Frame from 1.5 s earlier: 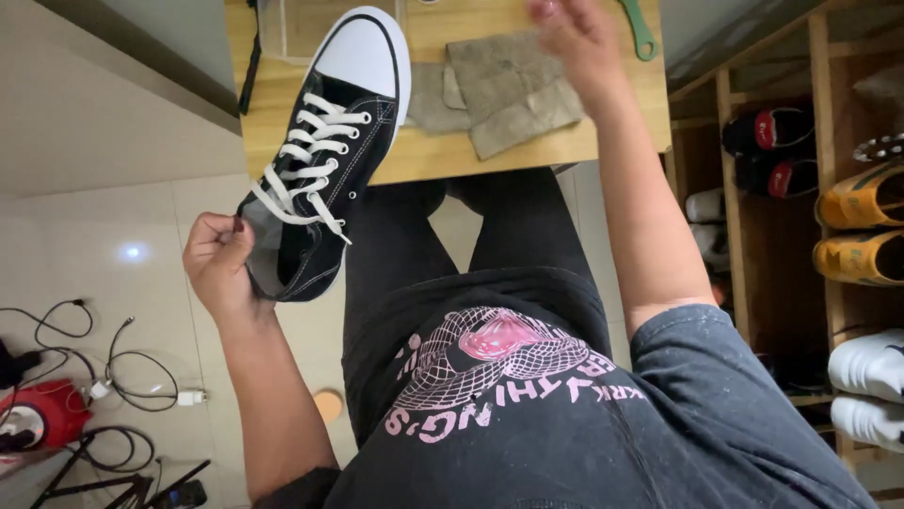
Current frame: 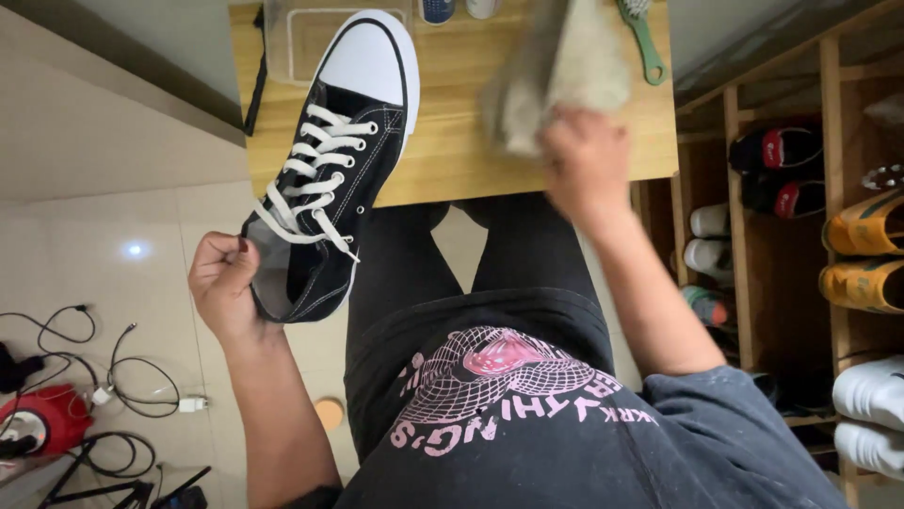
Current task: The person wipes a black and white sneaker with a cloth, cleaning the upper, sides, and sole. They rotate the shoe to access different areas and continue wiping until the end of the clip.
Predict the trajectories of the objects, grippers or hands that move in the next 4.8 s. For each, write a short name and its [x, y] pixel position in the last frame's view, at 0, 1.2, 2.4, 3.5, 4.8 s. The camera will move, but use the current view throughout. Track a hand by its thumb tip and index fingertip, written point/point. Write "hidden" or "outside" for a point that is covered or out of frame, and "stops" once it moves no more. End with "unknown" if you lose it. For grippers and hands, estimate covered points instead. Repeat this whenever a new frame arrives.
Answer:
black and white sneaker: [333, 167] [348, 164] [522, 92] [492, 105] [543, 119]
beige cleaning cloth: [555, 73] hidden [563, 161] [548, 121] [514, 117]
left hand: [243, 240]/[244, 255] [270, 241]/[257, 262] [463, 128]/[457, 134] [430, 163]/[422, 176] [451, 234]/[415, 205]

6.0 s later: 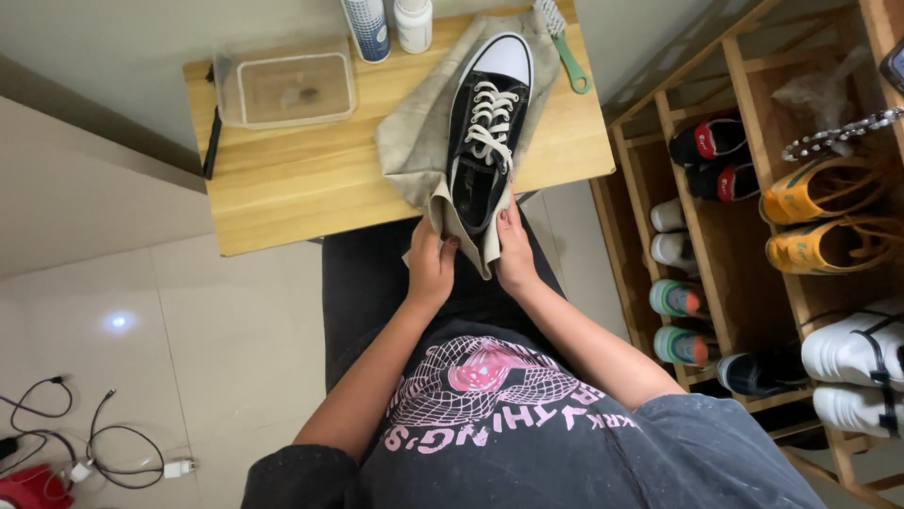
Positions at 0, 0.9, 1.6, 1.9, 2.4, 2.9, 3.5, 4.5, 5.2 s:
black and white sneaker: [489, 131] [490, 134] [490, 134] [490, 134] [490, 134] [490, 134] [490, 134] [461, 142] [463, 140]
beige cleaning cloth: [452, 141] [457, 143] [459, 147] [455, 155] [459, 149] [456, 141] [462, 139] [469, 132] [490, 138]
left hand: [456, 236]/[437, 202] [411, 225]/[410, 216] [433, 246]/[434, 237] [381, 253]/[377, 251] [416, 237]/[410, 197] [437, 244]/[437, 227] [441, 254]/[437, 226] [442, 226]/[422, 234] [432, 216]/[411, 238]
right hand: [505, 209]/[511, 181] [508, 217]/[505, 218] [483, 220]/[474, 211] [495, 222]/[485, 225] [506, 223]/[511, 208] [496, 225]/[494, 214] [488, 234]/[500, 198] [473, 144]/[489, 105] [523, 84]/[535, 72]

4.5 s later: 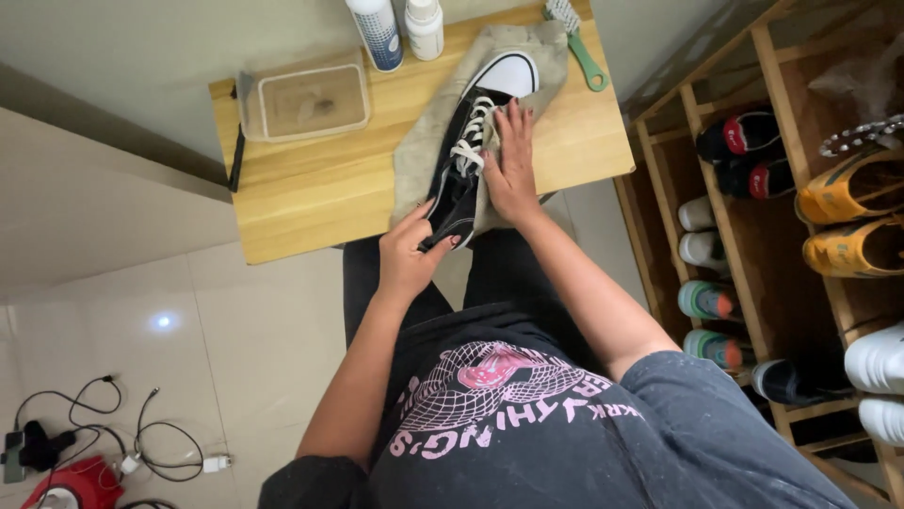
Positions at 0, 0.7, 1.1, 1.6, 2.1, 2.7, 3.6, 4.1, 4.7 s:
black and white sneaker: [472, 148] [473, 147] [462, 141] [460, 143] [460, 139] [461, 139] [456, 134] [456, 140] [459, 142]
beige cleaning cloth: [480, 139] [502, 142] [493, 142] stops
right hand: [485, 150]/[499, 110] [535, 87]/[547, 73] [510, 73]/[509, 67] [476, 40]/[465, 44] [505, 24]/[500, 42] [491, 24]/[492, 20] [509, 27]/[499, 28] [501, 38]/[491, 41] [504, 72]/[511, 48]

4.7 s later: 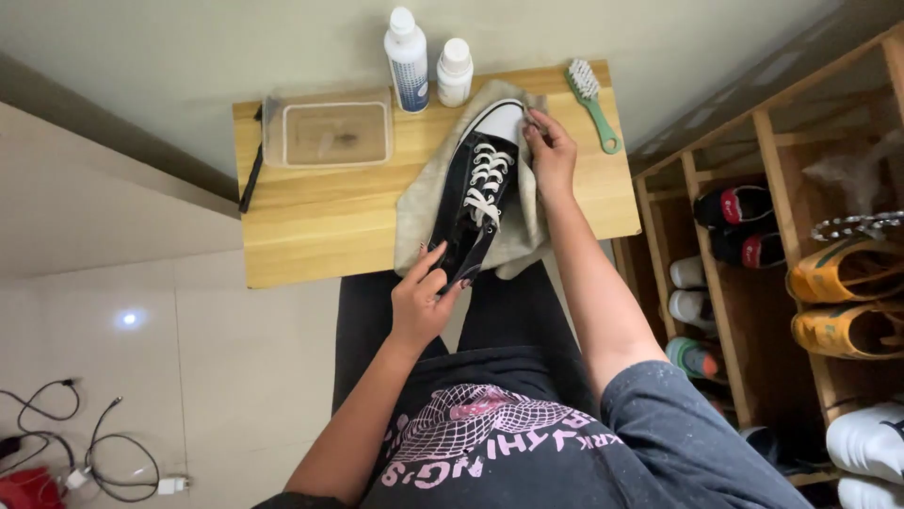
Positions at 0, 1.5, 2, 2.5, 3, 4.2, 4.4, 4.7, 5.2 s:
black and white sneaker: [479, 192] [453, 183] [457, 182] [458, 186] [466, 185] [473, 200] stops
beige cleaning cloth: [503, 191] [493, 189] [491, 199] [501, 183] [499, 194] [519, 186] [520, 181] [514, 173] [512, 173]
left hand: [466, 277]/[440, 298] [438, 269]/[423, 284] [438, 274]/[433, 255] [454, 269]/[434, 292] [463, 272]/[452, 264] [450, 280]/[440, 273] [449, 282]/[437, 291] [450, 282]/[438, 286] [450, 281]/[441, 272]
right hand: [525, 129]/[535, 108] [517, 159]/[509, 148] [507, 134]/[504, 117] [507, 143]/[503, 129] [521, 144]/[520, 113] [522, 259]/[549, 237] [539, 250]/[539, 248] [495, 223]/[506, 203] [496, 227]/[495, 228]

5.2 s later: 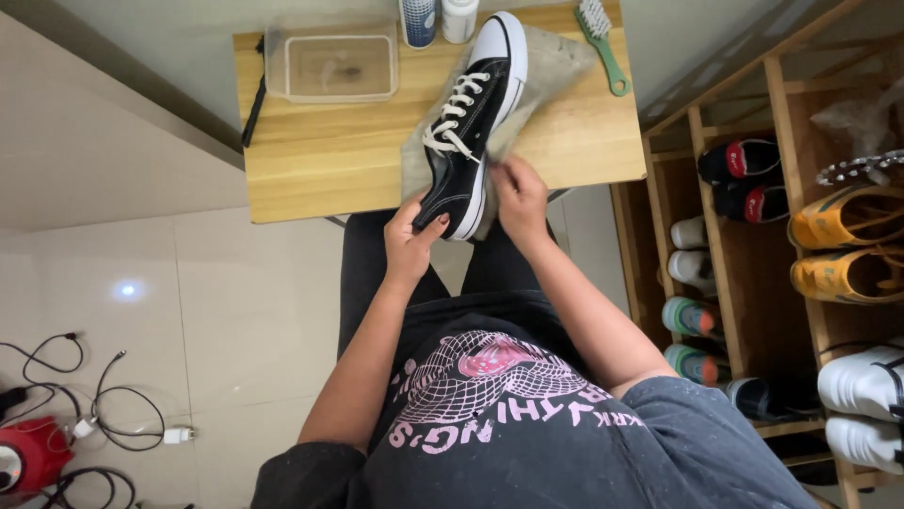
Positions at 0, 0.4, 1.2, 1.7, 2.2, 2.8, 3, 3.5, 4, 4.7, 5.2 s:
black and white sneaker: [470, 126] [465, 125] [460, 118] [460, 117] [457, 120] [468, 126] [465, 125] [497, 133] [462, 139] [453, 131] [448, 132]
beige cleaning cloth: [516, 107] [514, 109] [515, 131] [513, 135] [509, 136] [513, 146] [514, 169] [518, 150] [527, 142] [511, 143] [514, 124]
left hand: [453, 209]/[443, 200] [450, 207]/[440, 208] [443, 205]/[432, 211] [440, 202]/[429, 208] [436, 200]/[425, 209] [443, 206]/[433, 207] [445, 207]/[436, 209] [467, 223]/[451, 233] [424, 221]/[416, 216] [433, 225]/[404, 192] [422, 224]/[399, 192]
right hand: [498, 164]/[497, 166] [504, 154]/[497, 163] [500, 207]/[492, 209] [502, 218]/[490, 222] [485, 232]/[472, 228] [498, 241]/[481, 240] [548, 236]/[529, 229] [534, 174]/[521, 170] [571, 166]/[577, 144] [537, 160]/[546, 120] [492, 147]/[472, 121]

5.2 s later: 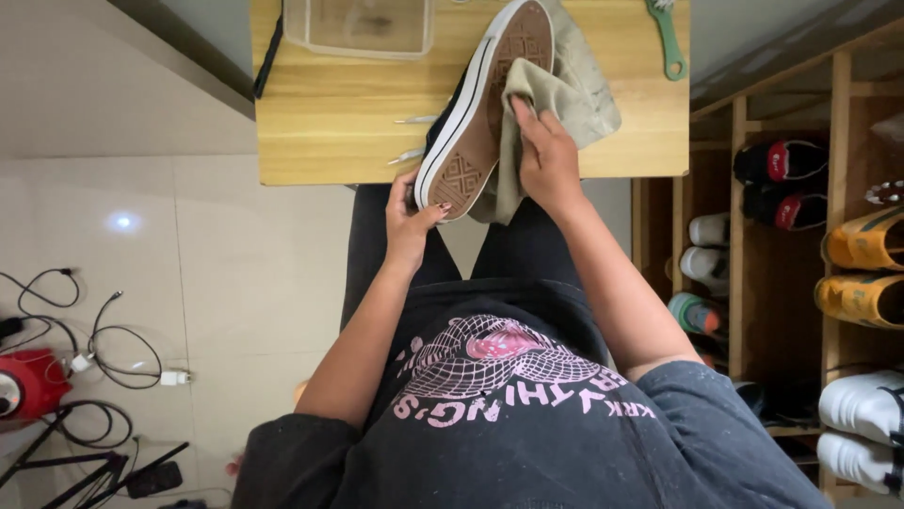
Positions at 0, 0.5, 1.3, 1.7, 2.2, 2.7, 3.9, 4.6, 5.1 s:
black and white sneaker: [484, 110] [487, 112] [488, 115] [487, 116] [487, 117] [491, 116] [514, 120] stops
beige cleaning cloth: [558, 110] [556, 122] [556, 119] [557, 120] [560, 118] [559, 143] [587, 142] [583, 116] [580, 131]
left hand: [445, 208]/[423, 171] [454, 207]/[429, 175] [454, 207]/[428, 174] [454, 206]/[429, 175] [457, 206]/[432, 177] [458, 207]/[430, 171] [466, 217]/[439, 167] [473, 217]/[455, 166] [474, 212]/[460, 159]
right hand: [530, 132]/[512, 102] [549, 171]/[525, 163] [539, 142]/[551, 111] [515, 159]/[504, 151] [524, 156]/[509, 153] [565, 224]/[577, 207] [617, 152]/[635, 127] [555, 163]/[556, 175] [603, 149]/[608, 148]

